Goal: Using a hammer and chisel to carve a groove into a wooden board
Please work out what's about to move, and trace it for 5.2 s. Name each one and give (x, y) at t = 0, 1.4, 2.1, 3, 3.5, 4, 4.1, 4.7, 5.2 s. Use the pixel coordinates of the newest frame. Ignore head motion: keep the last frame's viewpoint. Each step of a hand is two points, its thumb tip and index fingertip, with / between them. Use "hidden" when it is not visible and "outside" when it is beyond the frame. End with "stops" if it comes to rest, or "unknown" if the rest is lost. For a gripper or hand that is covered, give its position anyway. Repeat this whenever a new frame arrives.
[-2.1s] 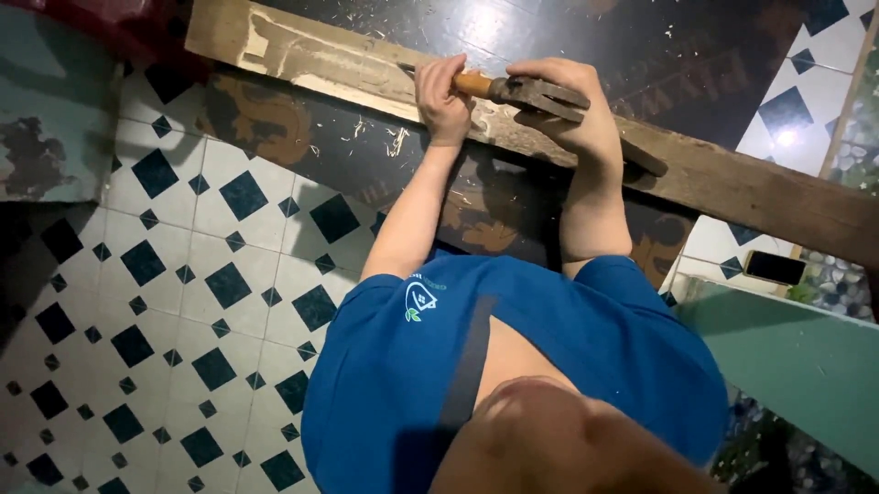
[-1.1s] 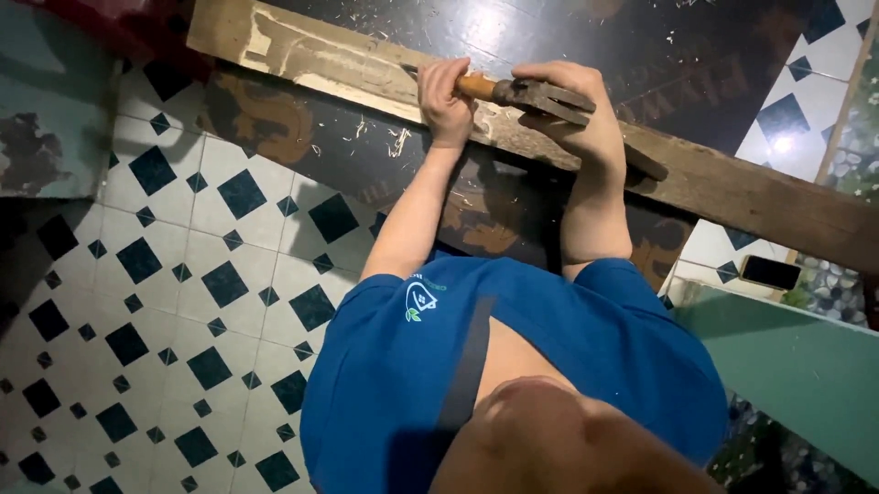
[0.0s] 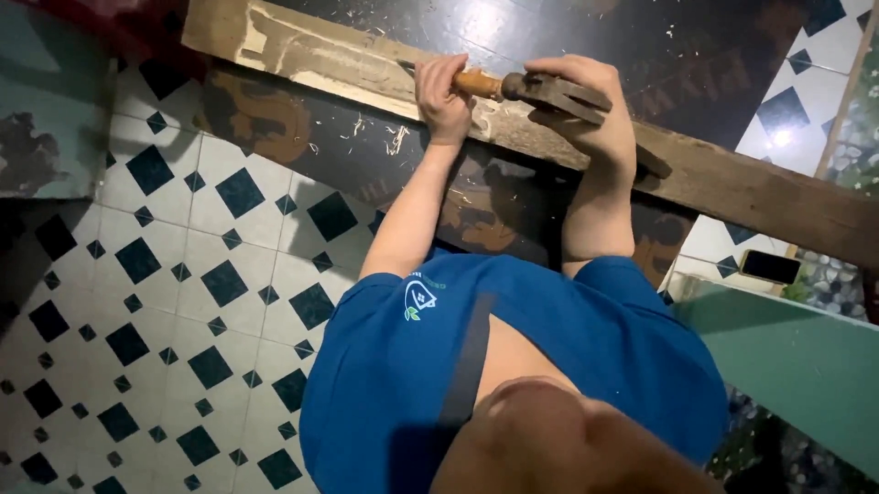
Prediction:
claw hammer: (563, 97) (545, 96) (546, 99) (556, 98) (571, 105) (575, 102) (562, 98) (573, 110) (564, 101)
left hand: (477, 71)/(468, 60) (476, 67)/(465, 54) (485, 73)/(475, 59) (484, 76)/(477, 71) (478, 85)/(471, 80) (460, 87)/(470, 63) (461, 88)/(467, 61) (464, 89)/(469, 66) (470, 75)/(468, 64)
right hand: (524, 110)/(526, 68) (513, 107)/(509, 66) (516, 109)/(508, 72) (519, 113)/(518, 69) (532, 123)/(532, 76) (535, 115)/(538, 70) (527, 111)/(527, 69) (534, 128)/(535, 80) (526, 120)/(527, 71)

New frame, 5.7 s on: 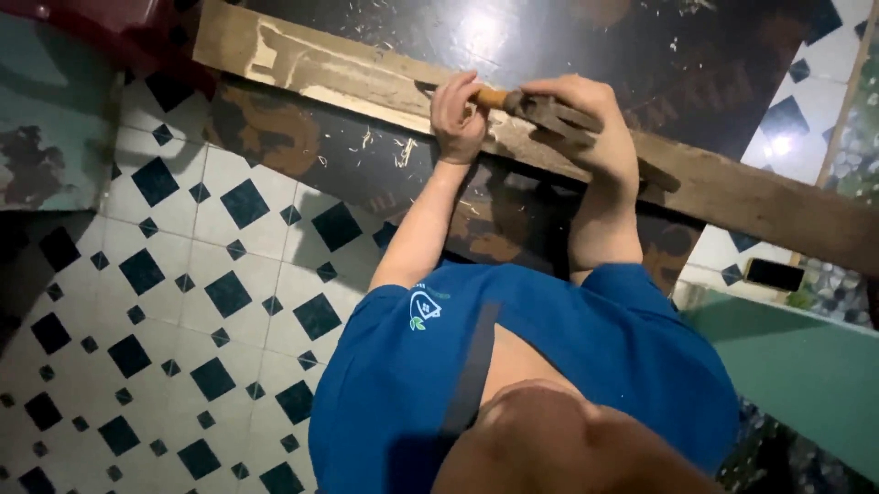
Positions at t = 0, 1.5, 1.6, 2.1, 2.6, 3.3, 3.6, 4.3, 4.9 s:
claw hammer: (559, 118) (571, 128) (563, 132) (586, 129) (587, 122) (585, 118) (581, 115) (572, 108) (574, 96)
left hand: (475, 98)/(480, 87) (497, 97)/(492, 96) (488, 94)/(488, 86) (521, 118)/(492, 91) (512, 104)/(496, 94) (496, 100)/(485, 89) (490, 93)/(493, 80) (489, 84)/(481, 69) (475, 81)/(471, 66)
right hand: (526, 128)/(523, 89) (534, 143)/(529, 100) (530, 151)/(524, 108) (553, 151)/(547, 103) (550, 142)/(550, 96) (547, 136)/(548, 87) (541, 130)/(542, 83) (536, 121)/(537, 77) (534, 111)/(545, 68)

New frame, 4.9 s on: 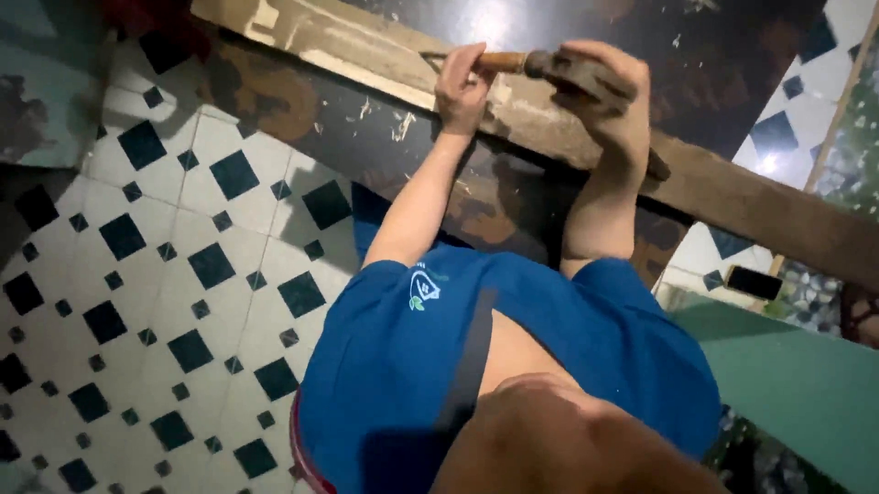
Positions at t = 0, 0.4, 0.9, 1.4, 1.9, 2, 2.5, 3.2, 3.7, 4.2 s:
wooden-handled chisel: (483, 60) (477, 52) (487, 55) (485, 56) (482, 53) (480, 52) (480, 52) (478, 55) (476, 53) (465, 49)
claw hammer: (588, 80) (573, 70) (590, 76) (599, 67) (583, 71) (577, 73) (582, 67) (585, 69) (588, 65) (571, 61)
left hand: (487, 63)/(485, 46) (483, 61)/(483, 38) (479, 69)/(489, 43) (492, 65)/(486, 38) (492, 60)/(482, 35) (493, 58)/(484, 35) (491, 60)/(484, 36) (490, 63)/(481, 36) (491, 59)/(481, 35) (474, 59)/(471, 32)
right hand: (546, 92)/(561, 49) (544, 83)/(554, 39) (560, 81)/(575, 41) (565, 73)/(593, 29) (553, 80)/(571, 33) (544, 78)/(556, 38) (549, 63)/(561, 29) (551, 65)/(568, 46) (557, 66)/(575, 38) (537, 59)/(552, 39)

